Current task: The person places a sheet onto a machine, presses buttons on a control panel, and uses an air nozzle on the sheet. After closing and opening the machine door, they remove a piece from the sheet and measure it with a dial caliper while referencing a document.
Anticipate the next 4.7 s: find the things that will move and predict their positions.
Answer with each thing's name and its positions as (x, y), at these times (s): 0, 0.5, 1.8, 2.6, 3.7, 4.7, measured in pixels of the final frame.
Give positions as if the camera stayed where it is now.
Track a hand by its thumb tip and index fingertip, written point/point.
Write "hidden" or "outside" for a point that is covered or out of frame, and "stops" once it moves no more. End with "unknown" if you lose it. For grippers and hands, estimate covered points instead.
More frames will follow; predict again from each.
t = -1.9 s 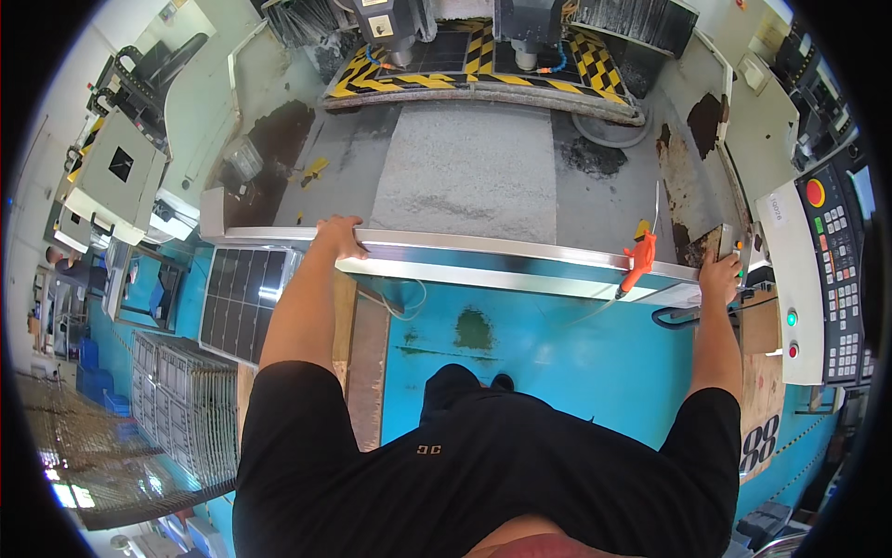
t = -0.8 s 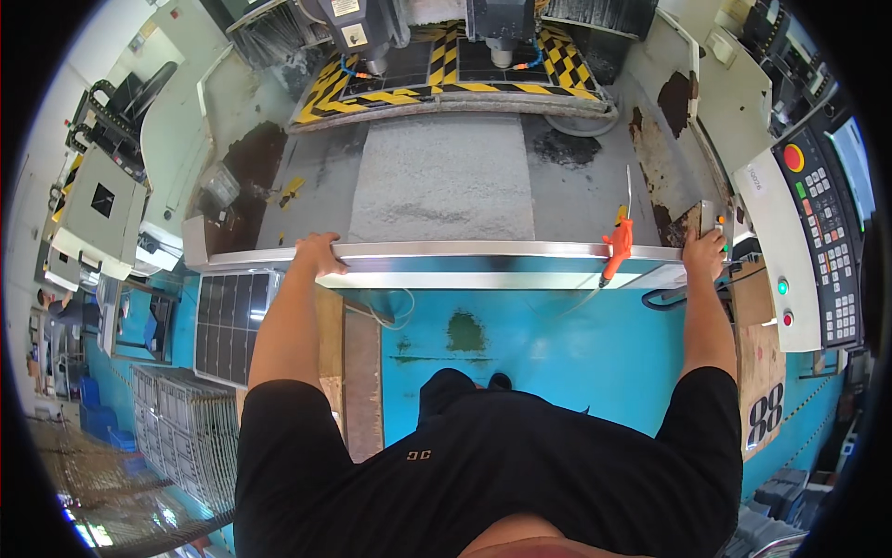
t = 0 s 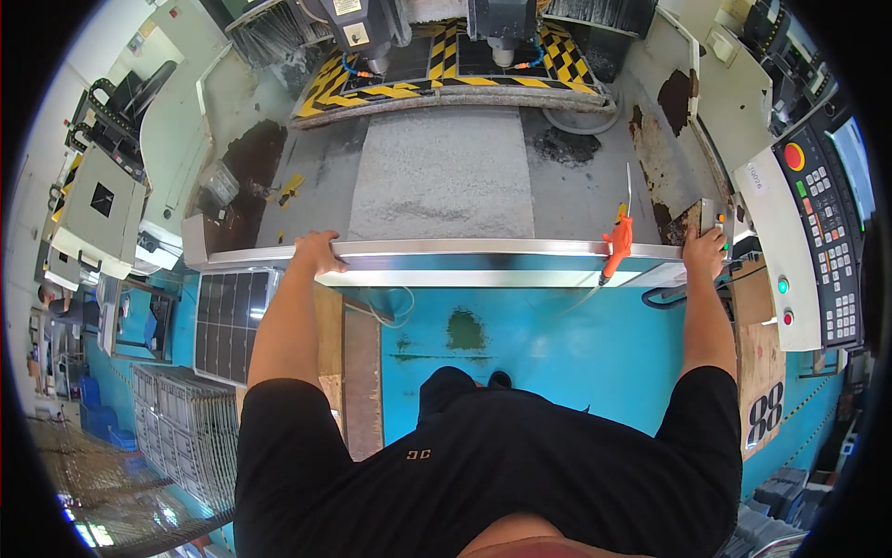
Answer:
right hand: (694, 226)/(721, 227) (694, 225)/(720, 228) (694, 227)/(719, 230) (694, 227)/(720, 229) (696, 227)/(722, 228) (742, 275)/(763, 269)

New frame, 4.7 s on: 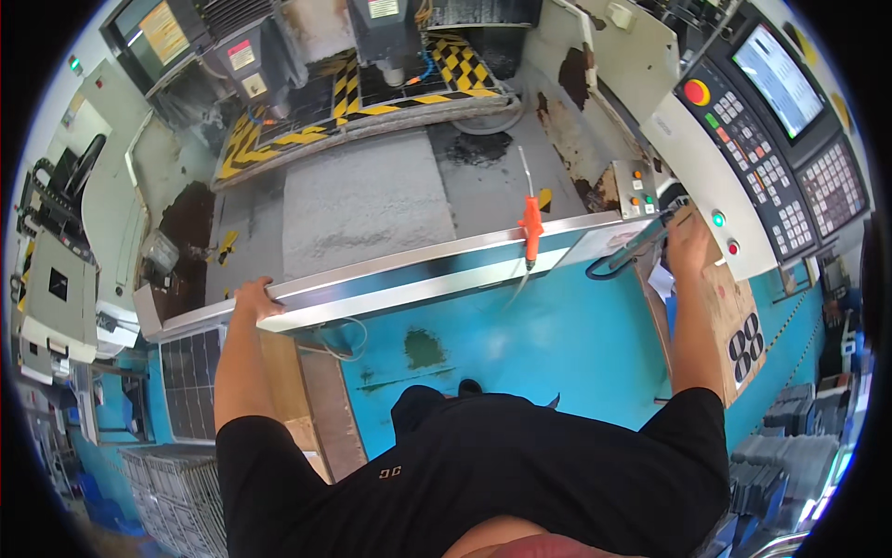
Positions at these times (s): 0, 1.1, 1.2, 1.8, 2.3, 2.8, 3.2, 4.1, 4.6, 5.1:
orange air blow gun: (531, 225) (531, 225) (531, 225) (531, 225) (531, 225) (531, 225) (537, 193) (181, 199) (228, 162) (286, 171)
left hand: (281, 313)/(270, 281) (275, 306)/(252, 270) (275, 306)/(252, 270) (274, 307)/(249, 274) (305, 314)/(273, 293) (384, 454)/(379, 457) (373, 431)/(372, 430) (347, 463)/(353, 458) (341, 451)/(345, 442) (342, 430)/(351, 428)
right hand: (674, 223)/(696, 211) (851, 186)/(839, 202) (849, 184)/(838, 205) (805, 220)/(814, 219) (648, 334)/(648, 332) (569, 306)/(584, 285) (536, 203)/(537, 197) (250, 181)/(264, 159) (301, 160)/(311, 137) (329, 187)/(348, 172)

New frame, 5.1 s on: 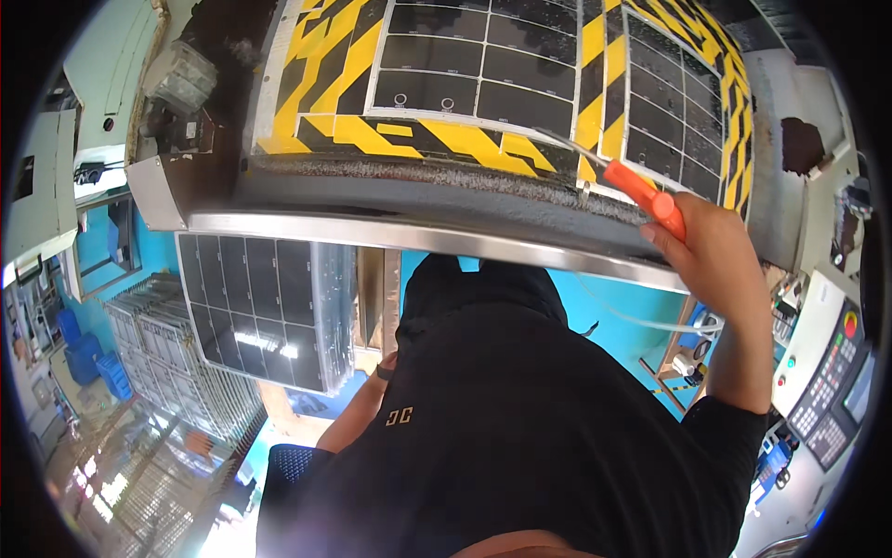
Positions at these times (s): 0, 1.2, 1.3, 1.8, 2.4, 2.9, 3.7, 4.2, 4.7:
orange air blow gun: (644, 197) (595, 159) (594, 159) (581, 157) (537, 143) (653, 190) (745, 259) (722, 239) (737, 249)
left hand: (421, 358)/(425, 350) (435, 329)/(441, 327) (435, 328)/(441, 327) (433, 321)/(440, 322) (426, 318)/(435, 319) (409, 293)/(418, 295) (409, 269)/(418, 272) (365, 256)/(375, 243) (336, 226)/(344, 204)
right hand: (650, 227)/(682, 228) (617, 194)/(624, 175) (616, 194)/(623, 175) (602, 188)/(610, 170) (561, 173)/(571, 151) (672, 236)/(689, 219) (741, 290)/(757, 301) (721, 265)/(734, 264) (735, 271)/(747, 271)

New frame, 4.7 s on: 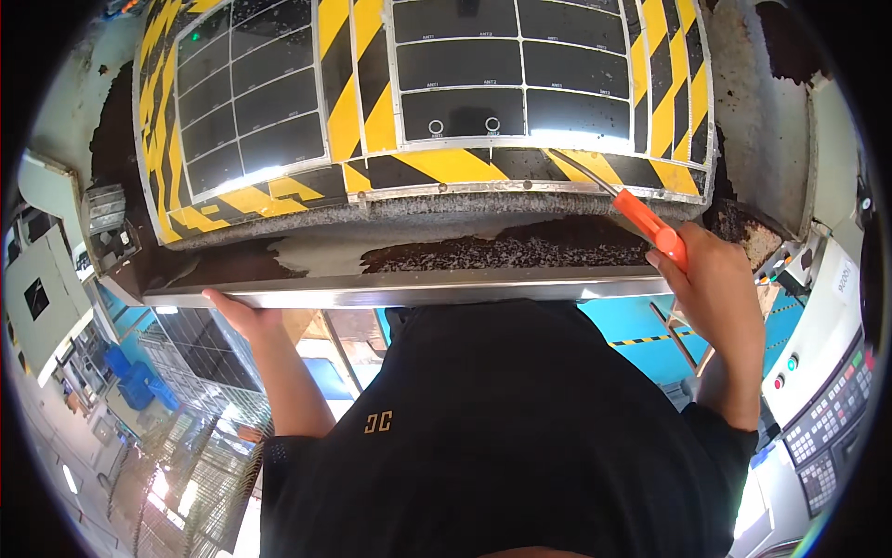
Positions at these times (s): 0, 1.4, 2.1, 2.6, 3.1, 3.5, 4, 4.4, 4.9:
orange air blow gun: (648, 225) (632, 210) (695, 218) (608, 260) (696, 330) (591, 316) (289, 108) (253, 128) (533, 97)
left hand: (205, 291)/(219, 263) (211, 295)/(223, 275) (213, 283)/(223, 259) (213, 269)/(224, 252) (232, 267)/(232, 254) (338, 283)/(330, 265) (349, 301)/(347, 292) (354, 296)/(355, 289) (353, 278)/(357, 275)
right hand: (658, 256)/(686, 254) (642, 235)/(664, 229) (699, 258)/(722, 257) (623, 304)/(660, 301) (684, 372)/(713, 371) (577, 354)/(610, 320) (306, 136)/(333, 99) (263, 162)/(295, 127) (500, 129)/(535, 122)

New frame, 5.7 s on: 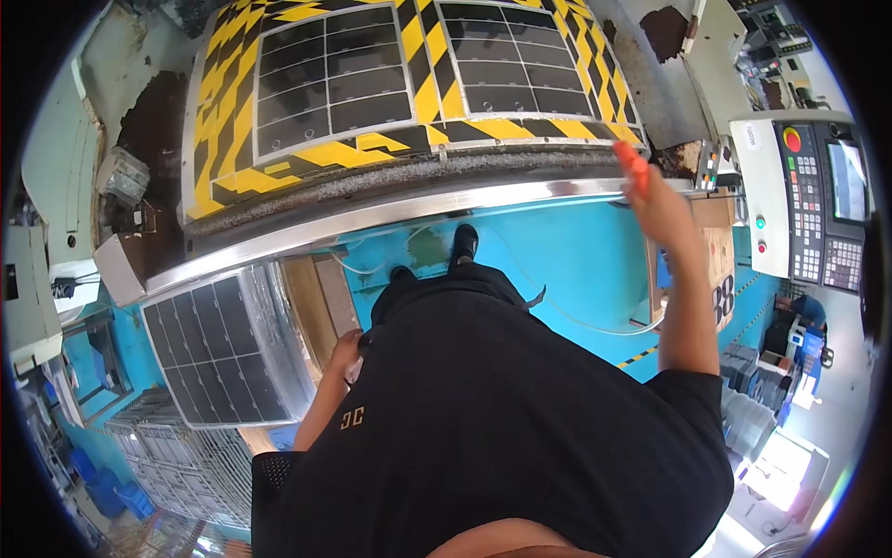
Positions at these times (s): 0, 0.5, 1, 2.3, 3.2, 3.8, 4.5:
orange air blow gun: (631, 166) (665, 180) (439, 169) (645, 143) (675, 153) (696, 160) (696, 160)
left hand: (360, 332)/(365, 330) (368, 338)/(371, 334) (368, 336)/(371, 333) (418, 265)/(409, 262) (449, 95)/(446, 109) (437, 103)/(429, 112) (466, 106)/(457, 109)
right hand: (623, 187)/(637, 173) (663, 205)/(677, 192) (476, 188)/(502, 171) (633, 190)/(646, 187) (659, 180)/(664, 175) (708, 173)/(713, 176) (507, 79)/(500, 61)

